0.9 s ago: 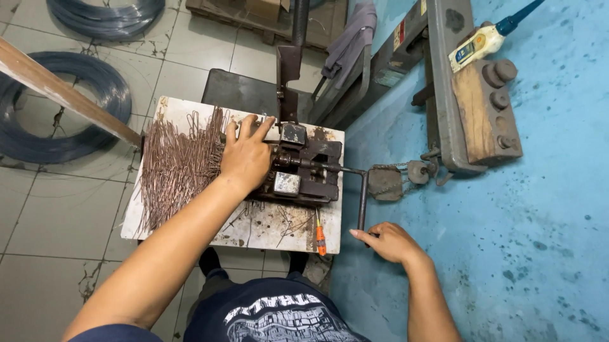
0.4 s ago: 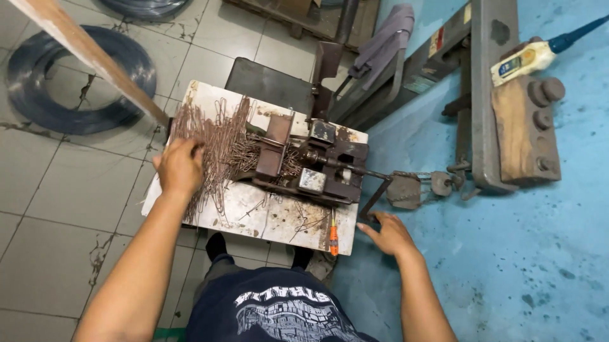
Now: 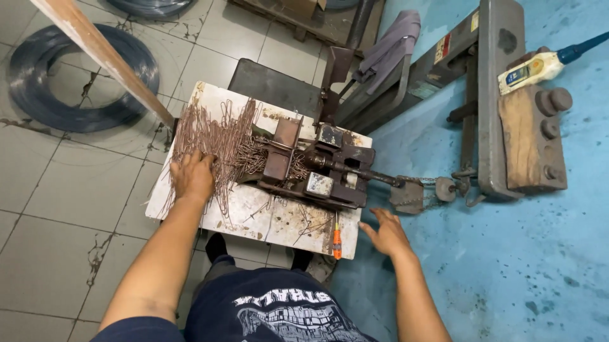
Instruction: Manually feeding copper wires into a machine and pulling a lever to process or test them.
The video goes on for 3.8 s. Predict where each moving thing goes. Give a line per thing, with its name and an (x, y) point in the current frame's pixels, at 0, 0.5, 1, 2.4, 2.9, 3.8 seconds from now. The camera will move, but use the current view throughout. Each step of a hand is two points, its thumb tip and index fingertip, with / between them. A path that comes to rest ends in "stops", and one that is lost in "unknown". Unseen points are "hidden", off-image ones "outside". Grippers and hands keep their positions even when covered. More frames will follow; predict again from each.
dark metal crank handle: (390, 184) (390, 184) (390, 184) (390, 184) (390, 184) (382, 159)
bent copper wire piece: hidden (220, 157) (277, 148) (312, 160) hidden hidden
left hand: (211, 173)/(211, 161) (218, 163)/(220, 164) (266, 138)/(261, 128) (300, 172)/(298, 152) (292, 166)/(296, 152) (285, 166)/(304, 138)
right hand: (360, 227)/(371, 212) (370, 243)/(377, 232) (322, 211)/(320, 191) (331, 174)/(329, 172) (333, 200)/(328, 194) (371, 186)/(384, 146)

